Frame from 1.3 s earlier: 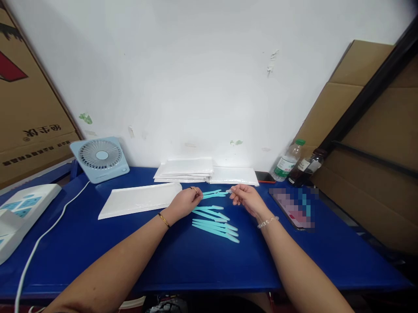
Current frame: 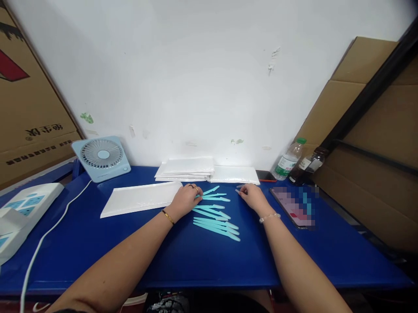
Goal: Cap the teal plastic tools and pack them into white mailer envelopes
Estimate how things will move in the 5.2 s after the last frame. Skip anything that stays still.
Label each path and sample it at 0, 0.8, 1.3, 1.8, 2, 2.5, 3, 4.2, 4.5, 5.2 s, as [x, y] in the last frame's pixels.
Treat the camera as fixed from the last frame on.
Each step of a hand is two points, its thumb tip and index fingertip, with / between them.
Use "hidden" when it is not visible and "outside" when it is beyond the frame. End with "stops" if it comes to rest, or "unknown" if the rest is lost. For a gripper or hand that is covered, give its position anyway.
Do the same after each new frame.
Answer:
small clear plastic cap: [238, 191] [229, 199] [229, 197] [228, 196] [227, 194] [224, 202] hidden hidden hidden hidden
small clear plastic cap: hidden [240, 186] [240, 186] [240, 186] [240, 186] [240, 186] [239, 190] [231, 192] [225, 192] hidden
right hand: [240, 192]/[240, 194] [236, 200]/[233, 199] [240, 200]/[233, 196] [231, 198]/[232, 198] [230, 196]/[231, 197] [228, 200]/[225, 201] [240, 192]/[239, 193] [232, 195]/[233, 195] [229, 193]/[228, 193] [226, 197]/[224, 196]

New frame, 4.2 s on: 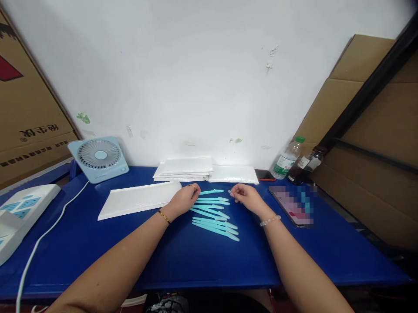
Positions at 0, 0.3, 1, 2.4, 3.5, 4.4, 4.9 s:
white bubble mailer: [139, 199] [139, 199] [139, 199] [137, 199] [170, 218] [182, 219] [192, 203]
bunch of teal plastic tools: [216, 221] [216, 221] [216, 221] [214, 201] [214, 165] hidden hidden
left hand: [199, 191]/[198, 197] [200, 191]/[199, 197] [202, 192]/[202, 197] [175, 215]/[177, 178] [168, 205]/[202, 184] [183, 211]/[208, 181] [193, 187]/[199, 183]
right hand: [232, 194]/[232, 195] [228, 193]/[227, 193] [225, 197]/[223, 196] [225, 207]/[224, 205] [232, 175]/[237, 172] [180, 163]/[190, 156] [207, 163]/[207, 160]

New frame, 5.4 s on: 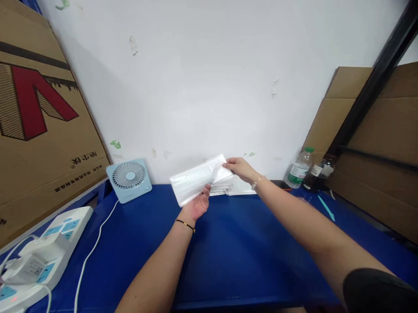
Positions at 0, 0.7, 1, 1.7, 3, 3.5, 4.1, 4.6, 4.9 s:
white bubble mailer: [242, 188] [249, 185] [260, 177] [242, 205] [187, 189] [185, 209] [175, 211] stops
bunch of teal plastic tools: hidden hidden hidden hidden [243, 223] [242, 231] [247, 230] stops
left hand: [198, 186]/[206, 184] [202, 189]/[208, 189] [215, 190]/[217, 190] [233, 218]/[234, 196] [187, 197]/[187, 179] [197, 217]/[193, 200] [231, 206]/[230, 207] [234, 210]/[230, 207] [240, 221]/[235, 219]
right hand: [222, 166]/[222, 169] [269, 186]/[273, 188] [283, 169]/[286, 171] [271, 201]/[277, 196] [252, 226]/[245, 207] [250, 236]/[238, 218] [243, 204]/[242, 206] [246, 215]/[245, 212] [246, 219]/[246, 215]

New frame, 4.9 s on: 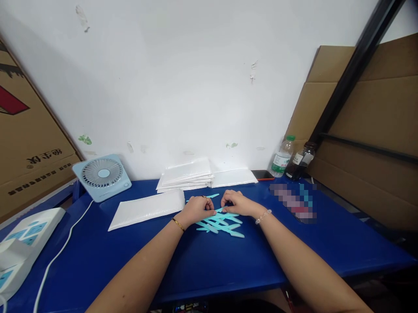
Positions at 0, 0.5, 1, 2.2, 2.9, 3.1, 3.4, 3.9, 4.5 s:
teal plastic tool: [214, 211] [213, 205] [206, 197] hidden hidden hidden hidden hidden hidden
teal plastic tool: hidden hidden hidden hidden [218, 207] [215, 202] [205, 197] hidden hidden
teal plastic tool: hidden hidden hidden [221, 215] [221, 215] [221, 215] [221, 215] [216, 203] hidden
teal plastic tool: hidden hidden hidden [229, 234] [229, 234] [229, 234] [229, 234] [229, 234] [225, 209]
left hand: [216, 214]/[213, 212] [215, 208]/[213, 207] [207, 201]/[206, 196] [203, 198]/[204, 203] [215, 208]/[214, 208] [211, 203]/[209, 205] [204, 199]/[203, 194] [206, 201]/[206, 204] [214, 210]/[209, 211]
right hand: [224, 211]/[224, 208] [225, 202]/[226, 202] [233, 202]/[233, 200] [235, 200]/[236, 199] [229, 207]/[231, 206] [230, 204]/[231, 203] [232, 209]/[233, 204] [231, 203]/[233, 203] [231, 199]/[231, 204]

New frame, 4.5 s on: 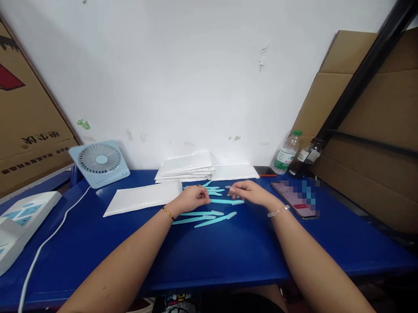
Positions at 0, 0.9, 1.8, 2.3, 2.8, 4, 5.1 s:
teal plastic tool: [204, 213] [212, 206] hidden hidden hidden hidden hidden
teal plastic tool: [217, 220] [217, 220] [220, 212] hidden hidden hidden hidden
teal plastic tool: [194, 220] [194, 220] [194, 221] [194, 221] [215, 205] [214, 208] [212, 213]
left hand: [212, 201]/[207, 203] [208, 206]/[205, 208] [221, 214]/[215, 217] [202, 224]/[199, 215] [213, 208]/[210, 209] [212, 210]/[209, 210] [203, 195]/[201, 195]
right hand: [230, 191]/[231, 197] [222, 206]/[224, 207] [229, 216]/[231, 213] [232, 195]/[233, 196] [226, 205]/[227, 207] [230, 207]/[228, 207] [245, 197]/[240, 195]

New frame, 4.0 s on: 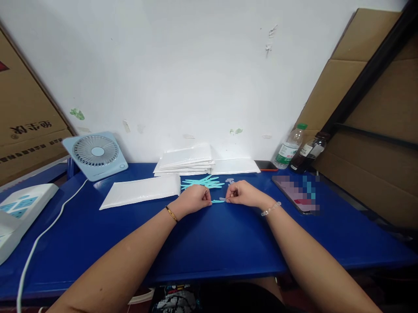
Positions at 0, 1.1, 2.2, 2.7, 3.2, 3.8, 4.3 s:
teal plastic tool: hidden [205, 188] [214, 199] [214, 197] [216, 198] [216, 201] [212, 203]
small clear plastic cap: hidden hidden [228, 197] [228, 197] [223, 198] [220, 200] hidden
left hand: [211, 204]/[208, 204] [202, 189]/[201, 189] [213, 198]/[208, 202] [211, 201]/[207, 199] [211, 201]/[208, 202] [213, 203]/[211, 204] [204, 193]/[201, 195]
right hand: [229, 201]/[228, 201] [245, 192]/[240, 189] [236, 199]/[232, 196] [233, 198]/[234, 197] [228, 201]/[230, 199] [226, 200]/[226, 200] [236, 190]/[235, 191]

